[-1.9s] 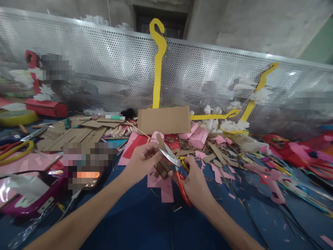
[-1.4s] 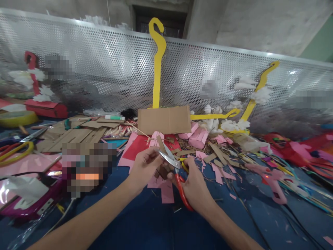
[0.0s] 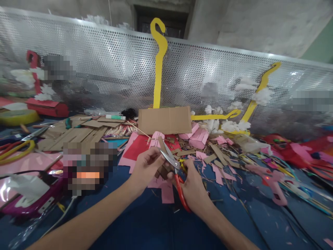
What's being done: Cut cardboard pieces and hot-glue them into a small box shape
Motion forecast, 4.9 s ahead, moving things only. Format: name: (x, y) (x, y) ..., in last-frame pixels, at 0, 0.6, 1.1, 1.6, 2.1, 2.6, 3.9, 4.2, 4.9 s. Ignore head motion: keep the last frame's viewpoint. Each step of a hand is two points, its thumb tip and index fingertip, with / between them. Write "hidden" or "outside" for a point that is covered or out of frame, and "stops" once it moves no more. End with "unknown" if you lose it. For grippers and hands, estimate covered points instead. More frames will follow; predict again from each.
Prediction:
scissors with red and yellow handles: (176, 167) (177, 169) (187, 163) (186, 161) (190, 159) (187, 157) (180, 156) stops
narrow cardboard strip: (162, 147) (163, 149) (162, 150) (163, 148) (165, 147) (165, 147) (174, 167) stops
left hand: (167, 156)/(165, 159) (168, 154)/(166, 158) (165, 154)/(163, 157) (165, 151)/(161, 159) (165, 151)/(164, 158) (164, 150)/(163, 157) (172, 168)/(172, 170) stops
right hand: (172, 174)/(179, 168) (170, 172)/(181, 172) (175, 164)/(182, 165) (176, 161)/(182, 166) (181, 158)/(185, 163) (179, 161)/(184, 159) (178, 170)/(177, 170) (179, 170)/(178, 172) (180, 168)/(179, 171)

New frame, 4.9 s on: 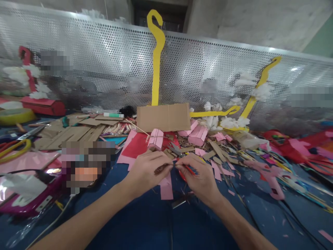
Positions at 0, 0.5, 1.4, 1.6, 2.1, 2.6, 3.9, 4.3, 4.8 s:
left hand: (170, 164)/(172, 168) (170, 162)/(171, 166) (168, 160)/(169, 163) (167, 159)/(169, 162) (170, 163)/(171, 165) (170, 162)/(170, 167) (171, 165)/(171, 170) (170, 164)/(171, 167) (170, 162)/(172, 164)
right hand: (178, 165)/(177, 168) (180, 163)/(180, 165) (184, 159)/(181, 159) (185, 158)/(183, 158) (183, 161)/(181, 164) (180, 163)/(179, 166) (177, 166)/(176, 167) (179, 164)/(177, 165) (180, 162)/(179, 164)

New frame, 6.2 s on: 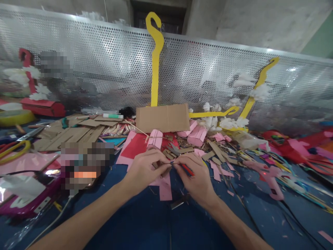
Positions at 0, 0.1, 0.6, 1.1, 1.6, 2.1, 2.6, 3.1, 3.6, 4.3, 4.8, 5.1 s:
narrow cardboard strip: (172, 163) (172, 163) (171, 163) (171, 164) (168, 138) (172, 186) (171, 163) (180, 149) (186, 150) (190, 158) stops
small open cardboard box: (161, 167) (161, 167) (161, 167) (161, 167) (161, 167) (162, 166) (162, 166) (159, 161) (170, 170) (177, 168) stops
left hand: (170, 165)/(169, 169) (170, 164)/(169, 167) (170, 165)/(169, 170) (169, 164)/(169, 167) (152, 143)/(152, 147) (172, 174)/(168, 176) (166, 156)/(165, 160) (160, 164)/(156, 152) (169, 168)/(168, 152) (173, 171)/(170, 152) (174, 169)/(168, 151) (173, 168)/(168, 151)
right hand: (176, 164)/(175, 166) (177, 164)/(175, 165) (176, 164)/(174, 165) (176, 164)/(174, 166) (207, 142)/(207, 155) (201, 146)/(205, 163) (173, 168)/(170, 167) (182, 156)/(183, 162) (183, 156)/(183, 157) (177, 161)/(177, 167) (179, 165)/(179, 167) (177, 165)/(177, 164)

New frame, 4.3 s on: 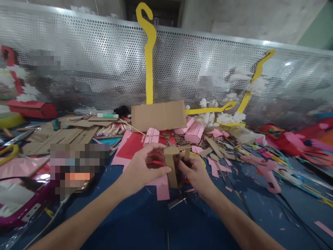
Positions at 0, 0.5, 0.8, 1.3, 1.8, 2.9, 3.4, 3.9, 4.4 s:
narrow cardboard strip: (186, 156) (187, 154) (187, 154) (187, 156) (187, 155) hidden (183, 161) (184, 161) (201, 151)
small open cardboard box: (172, 167) (172, 166) (172, 165) (172, 166) (171, 165) (173, 167) (172, 167) (171, 166) (162, 154)
left hand: (169, 170)/(166, 150) (170, 167)/(164, 149) (169, 166)/(164, 149) (169, 167)/(165, 150) (169, 167)/(164, 151) (170, 168)/(164, 153) (170, 169)/(165, 154) (169, 167)/(163, 153) (157, 147)/(155, 140)

